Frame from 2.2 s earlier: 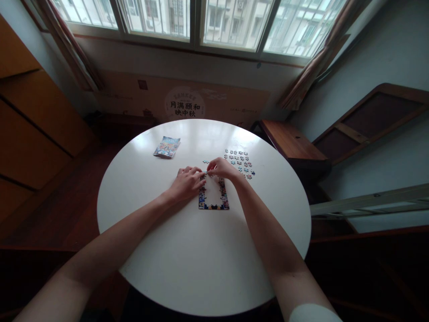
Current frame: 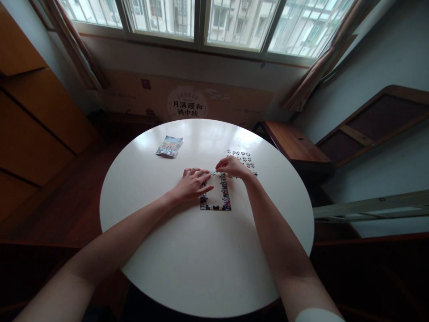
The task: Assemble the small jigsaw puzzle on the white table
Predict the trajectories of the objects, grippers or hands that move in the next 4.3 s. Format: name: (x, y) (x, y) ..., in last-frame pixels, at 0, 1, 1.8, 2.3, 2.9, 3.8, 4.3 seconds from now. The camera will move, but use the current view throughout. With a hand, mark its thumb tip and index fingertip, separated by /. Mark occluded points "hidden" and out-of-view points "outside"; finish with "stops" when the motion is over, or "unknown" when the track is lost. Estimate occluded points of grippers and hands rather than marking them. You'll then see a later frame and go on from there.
partly assembled jigsaw border: (215, 192) (215, 192) (215, 192) (215, 192) (215, 192) (214, 191) (208, 180)
left hand: (213, 187)/(213, 177) (212, 185)/(214, 175) (221, 184)/(221, 176) (222, 183)/(221, 176) (214, 174)/(218, 170) (213, 206)/(214, 181) (206, 192)/(209, 171)
right hand: (217, 170)/(215, 170) (227, 171)/(224, 170) (225, 178)/(221, 178) (225, 178)/(221, 176) (225, 178)/(221, 172) (215, 184)/(215, 177) (208, 174)/(209, 170)

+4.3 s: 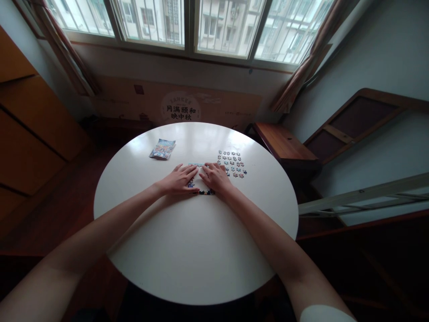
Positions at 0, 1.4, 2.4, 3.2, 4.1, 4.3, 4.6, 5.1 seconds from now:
partly assembled jigsaw border: (200, 179) (198, 165) stops
left hand: (199, 191)/(201, 171) (184, 169)/(180, 173) (185, 175)/(177, 179) stops
right hand: (200, 174)/(201, 170) (256, 165)/(253, 165) (254, 171)/(252, 169) (253, 171)/(251, 169) (253, 171)/(251, 169) (253, 171)/(252, 169) (245, 171)/(248, 172) (248, 173)/(246, 172)

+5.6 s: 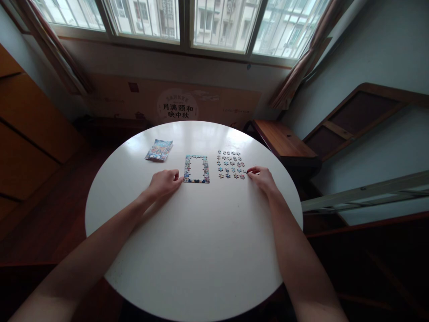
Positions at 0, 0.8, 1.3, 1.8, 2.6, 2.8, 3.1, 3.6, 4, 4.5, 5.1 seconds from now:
dark multicolored puzzle piece: (247, 172) (247, 172) (246, 171) (203, 165) (190, 170) (190, 168) (192, 168) (190, 173) stops
left hand: (183, 178)/(176, 182) (183, 178)/(176, 182) (183, 178)/(176, 182) (183, 175)/(178, 179) (189, 175)/(189, 172) (189, 173)/(187, 171) (190, 176)/(189, 173) (188, 180)/(188, 174) (188, 180)/(188, 178) stops
right hand: (249, 174)/(247, 172) (247, 174)/(247, 172) (248, 173)/(249, 172) (204, 165)/(203, 164) (191, 171)/(191, 170) (189, 171)/(192, 171) (191, 169)/(193, 169) (193, 173)/(189, 173) stops

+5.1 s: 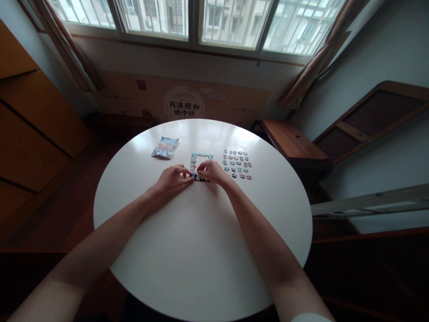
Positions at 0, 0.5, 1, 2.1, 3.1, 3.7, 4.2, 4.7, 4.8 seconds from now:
dark multicolored puzzle piece: (196, 173) (197, 173) (196, 175) (198, 174) (205, 169) (207, 174) stops
left hand: (194, 179)/(192, 176) (194, 179)/(192, 176) (194, 179)/(192, 176) (195, 178)/(191, 177) (195, 178)/(192, 177) (200, 185)/(204, 181) stops
right hand: (199, 172)/(196, 173) (201, 173)/(197, 173) (202, 174)/(195, 174) (200, 177)/(198, 176) (206, 171)/(203, 168) (211, 175)/(208, 175) stops

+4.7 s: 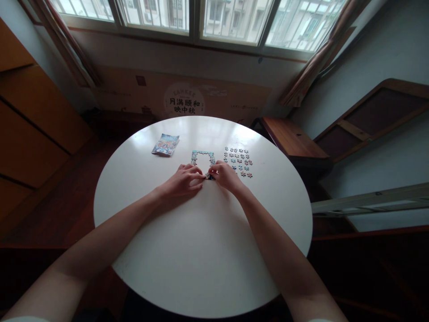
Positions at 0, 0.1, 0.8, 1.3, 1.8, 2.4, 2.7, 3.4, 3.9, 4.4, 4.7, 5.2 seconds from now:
dark blue patterned puzzle piece: (234, 168) (234, 168) (234, 168) (234, 168) (234, 168) (234, 168) (235, 167) (227, 159) (201, 169) stops
left hand: (202, 185)/(206, 181) (202, 185)/(206, 181) (202, 185)/(207, 181) (202, 185)/(206, 182) (202, 185)/(206, 181) (201, 183)/(205, 179) (201, 182)/(205, 175) (195, 170)/(199, 167) (200, 176)/(203, 171) (200, 172)/(199, 174) (199, 171)/(197, 173) (191, 168)/(186, 171)
right hand: (211, 172)/(208, 174) (211, 172)/(208, 174) (211, 174)/(208, 174) (214, 174)/(208, 176) (224, 165)/(217, 165) (246, 164)/(245, 163) (235, 165)/(236, 165) (226, 161)/(224, 160) (202, 170)/(201, 165) (200, 169)/(199, 166) (199, 170)/(199, 171) (202, 169)/(199, 169)

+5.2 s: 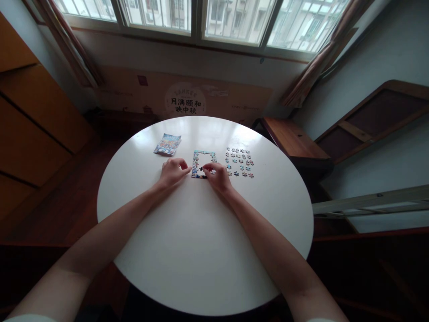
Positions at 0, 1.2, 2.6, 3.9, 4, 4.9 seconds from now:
left hand: (192, 167)/(187, 170) (194, 170)/(185, 174) (196, 176)/(199, 175) stops
right hand: (204, 168)/(201, 169) (201, 170)/(198, 172) (216, 169)/(206, 169) (206, 174)/(199, 173) (208, 171)/(201, 169) (228, 166)/(229, 167)

